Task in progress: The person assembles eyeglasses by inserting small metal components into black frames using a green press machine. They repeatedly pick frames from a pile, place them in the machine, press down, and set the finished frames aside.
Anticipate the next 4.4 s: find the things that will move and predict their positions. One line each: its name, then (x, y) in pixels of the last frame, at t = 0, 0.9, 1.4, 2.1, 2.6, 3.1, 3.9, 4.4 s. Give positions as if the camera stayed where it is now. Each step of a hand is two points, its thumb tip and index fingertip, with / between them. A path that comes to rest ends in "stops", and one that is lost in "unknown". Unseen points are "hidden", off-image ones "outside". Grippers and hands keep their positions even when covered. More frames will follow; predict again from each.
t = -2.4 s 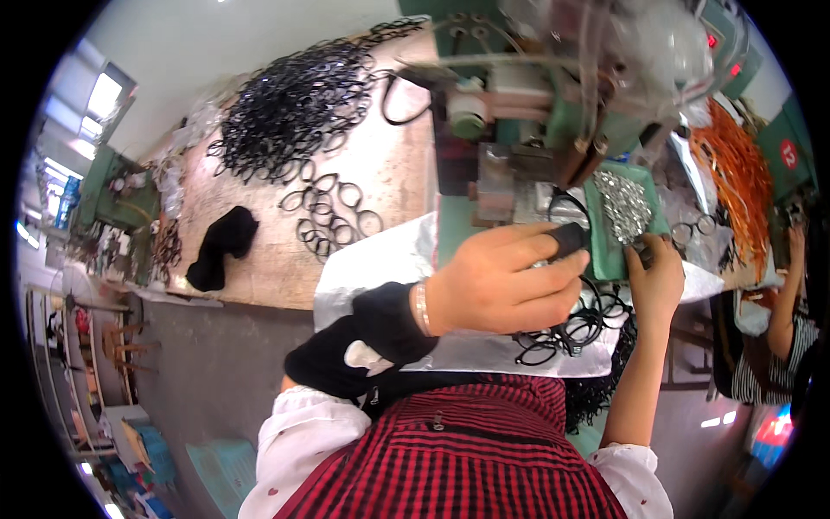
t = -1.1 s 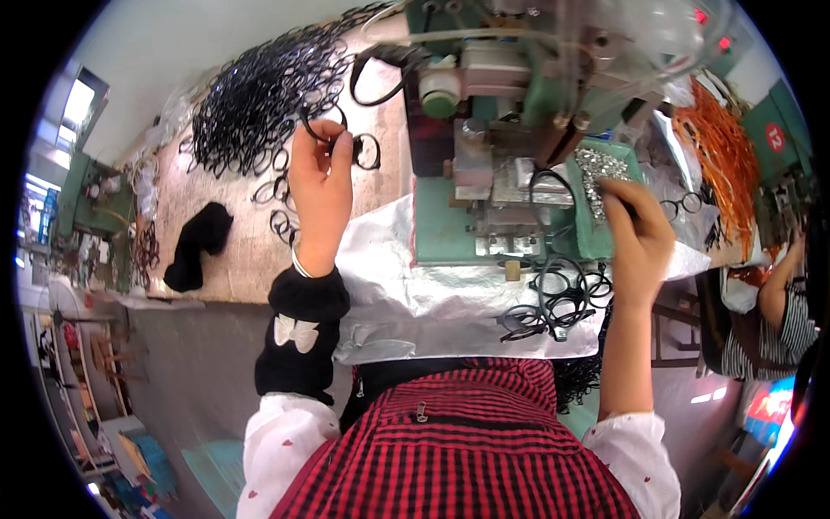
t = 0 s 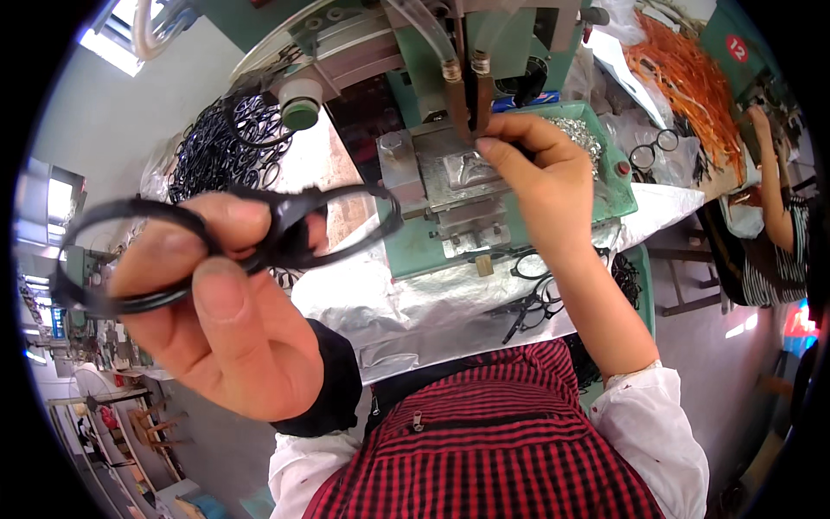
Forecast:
black eyeglass frame: (233, 240) (511, 247) (503, 241) (503, 241) (503, 241) (503, 241) hidden hidden
black eyeglass frame: hidden hidden hidden hidden (279, 213) (488, 258) (542, 216) (542, 216)
small bunch of black eyeglass frames: (538, 296) (538, 296) (568, 283) (568, 307) hidden hidden hidden hidden
left hand: (217, 234)/(201, 192) (484, 247)/(495, 249) (549, 357)/(545, 322) (394, 326)/(395, 308) (278, 221)/(275, 217) (483, 283)/(480, 284) (239, 271)/(229, 262) (294, 207)/(289, 203)
right hand: (487, 145)/(484, 121) (562, 166)/(573, 156) (588, 150)/(587, 140) (625, 203)/(624, 190) (489, 155)/(506, 111) (536, 163)/(541, 99) (605, 181)/(606, 172) (613, 193)/(616, 185)

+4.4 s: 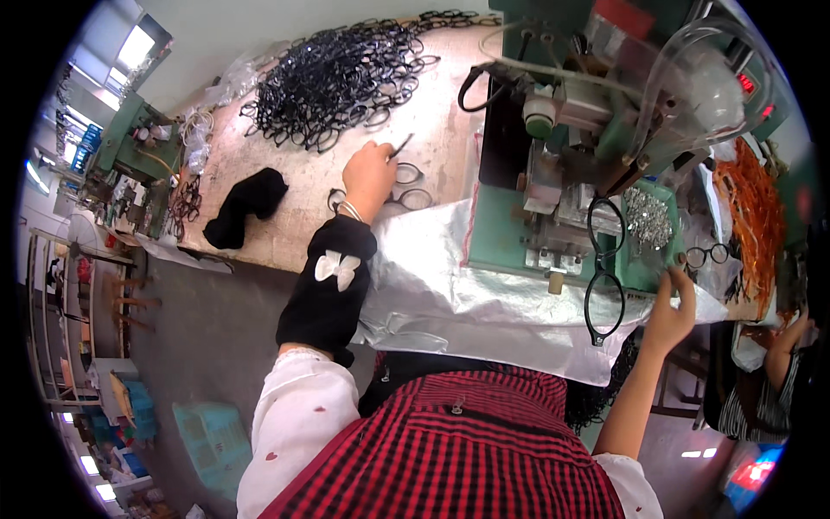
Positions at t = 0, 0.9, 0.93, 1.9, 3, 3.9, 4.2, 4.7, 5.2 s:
black eyeglass frame: (393, 152) (477, 125) (489, 90) (600, 267) (600, 267) hidden hidden hidden hidden
black eyeglass frame: hidden hidden hidden (401, 168) (408, 147) (592, 256) (599, 265) stops
left hand: (388, 157)/(384, 152) (466, 118)/(478, 87) (490, 101)/(501, 72) (489, 219)/(471, 172) (405, 139)/(403, 141) (580, 248)/(590, 242) (596, 275)/(601, 276) (387, 191)/(388, 192) (355, 191)/(356, 189)
right hand: (666, 274)/(671, 268) (606, 193)/(638, 154) (606, 192)/(639, 153) (652, 247)/(654, 246) (629, 212)/(641, 188) (624, 239)/(648, 179) (665, 256)/(679, 238) (655, 220)/(659, 221) (644, 204)/(645, 199)

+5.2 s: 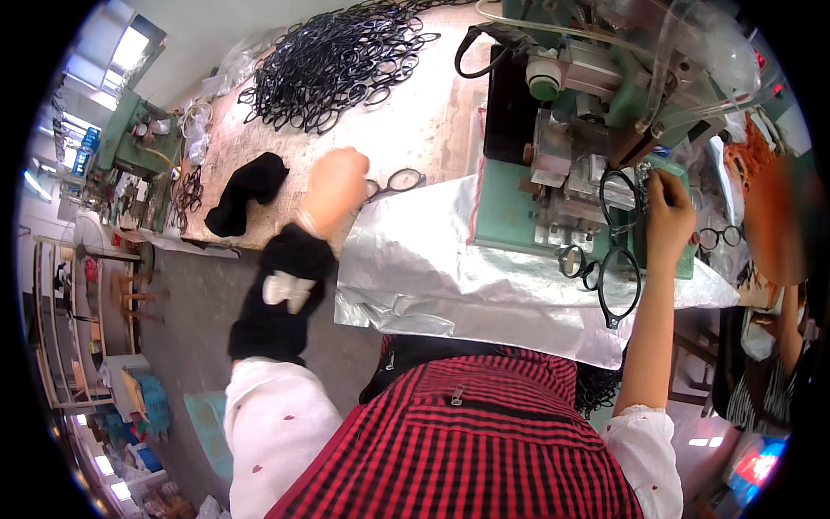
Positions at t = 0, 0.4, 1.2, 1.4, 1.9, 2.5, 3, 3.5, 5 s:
black eyeglass frame: (386, 186) (413, 150) (599, 203) (627, 247) (618, 244) (618, 244) (618, 244) (618, 244) hidden
black eyeglass frame: hidden hidden (350, 193) (350, 193) (350, 193) (350, 193) (397, 123) (541, 33) (618, 242)
left hand: (357, 171)/(358, 169) (388, 141)/(387, 135) (547, 223)/(560, 223) (596, 258)/(612, 259) (524, 214)/(514, 172) (348, 175)/(357, 165) (394, 123)/(391, 125) (520, 65)/(525, 51) (402, 46)/(399, 49)
right hand: (657, 181)/(658, 176) (673, 243)/(680, 233) (641, 192)/(667, 142) (695, 210)/(713, 191) (664, 233)/(666, 234) (669, 207)/(670, 196) (642, 181)/(654, 159) (627, 165)/(648, 131) (663, 218)/(666, 212)

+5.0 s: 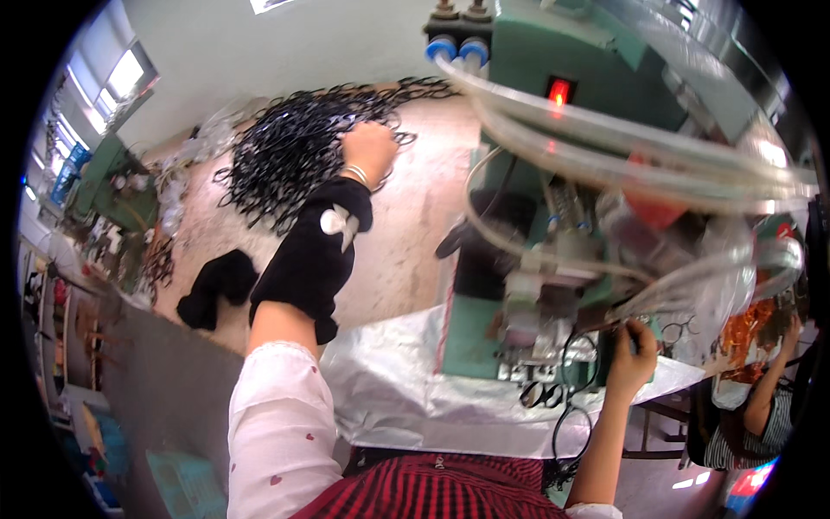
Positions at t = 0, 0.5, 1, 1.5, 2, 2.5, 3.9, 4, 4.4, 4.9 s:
bunch of black eyeglass frames: (379, 136) (369, 224) (407, 315) stops
black eyeglass frame: hidden hidden (453, 322) (535, 412) (578, 397) (573, 402) (573, 402) (573, 402) hidden hidden
black eyeglass frame: hidden hidden hidden hidden hidden hidden (395, 283) (399, 295) (561, 382) (580, 378)
left hand: (380, 149)/(376, 151) (386, 213)/(381, 209) (484, 312)/(490, 259) (553, 384)/(573, 375) (566, 403)/(591, 400) (456, 403)/(465, 398) (388, 291)/(388, 285) (408, 310)/(410, 288) (553, 406)/(563, 411) (549, 419)/(568, 414)
right hand: (625, 330)/(629, 322) (613, 336)/(618, 326) (590, 320)/(609, 288) (598, 337)/(618, 293) (635, 314)/(640, 310) (638, 322)/(637, 314) (582, 321)/(607, 286) (584, 324)/(607, 284) (616, 319)/(622, 302) (631, 313)/(638, 306)

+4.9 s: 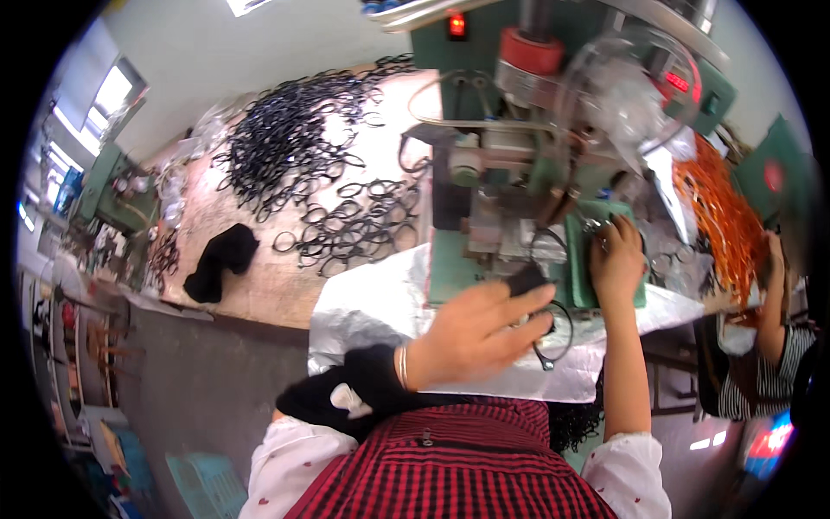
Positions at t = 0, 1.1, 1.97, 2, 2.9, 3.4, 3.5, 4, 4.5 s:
black eyeglass frame: (550, 296) (520, 326) hidden hidden hidden hidden hidden hidden hidden
black eyeglass frame: hidden hidden (527, 319) (535, 303) (533, 298) (533, 298) (533, 298) (533, 298) hidden
black eyeglass frame: hidden hidden hidden hidden hidden hidden hidden (352, 250) (435, 241)
left hand: (520, 334)/(535, 322) (320, 195)/(317, 199) (504, 322)/(506, 328) (511, 319)/(513, 324) (383, 180)/(344, 140) (370, 270)/(389, 258) (370, 270)/(388, 257) (339, 243)/(338, 239) (460, 254)/(444, 232)
right hand: (600, 238)/(607, 231) (575, 270)/(580, 256) (576, 232)/(587, 195) (594, 234)/(606, 203) (600, 241)/(600, 231) (598, 265)/(601, 255) (598, 273)/(601, 262) (538, 226)/(558, 191) (544, 256)/(562, 197)

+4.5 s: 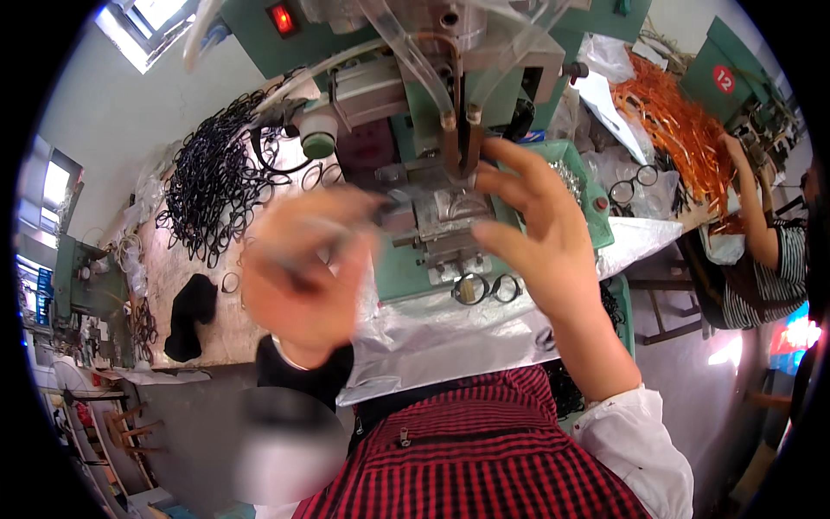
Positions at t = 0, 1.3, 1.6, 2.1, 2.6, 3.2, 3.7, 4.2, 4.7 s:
black eyeglass frame: (331, 240) (480, 270) (480, 270) (480, 270) hidden hidden hidden hidden hidden
black eyeglass frame: hidden hidden hidden (273, 244) (409, 291) (482, 266) stops
left hand: (370, 244)/(340, 227) (91, 263)/(42, 223) (302, 233)/(295, 227) (269, 241)/(262, 240) (391, 261)/(401, 252) (464, 285)/(478, 292) (324, 186)/(306, 187) (272, 207)/(277, 211) (274, 231)/(284, 221)
right hand: (483, 216)/(490, 147) (557, 182)/(561, 180) (568, 204)/(570, 196) (472, 188)/(491, 149) (488, 211)/(497, 152) (554, 201)/(559, 197) (538, 186)/(538, 179) (560, 226)/(559, 206) (470, 188)/(485, 143)

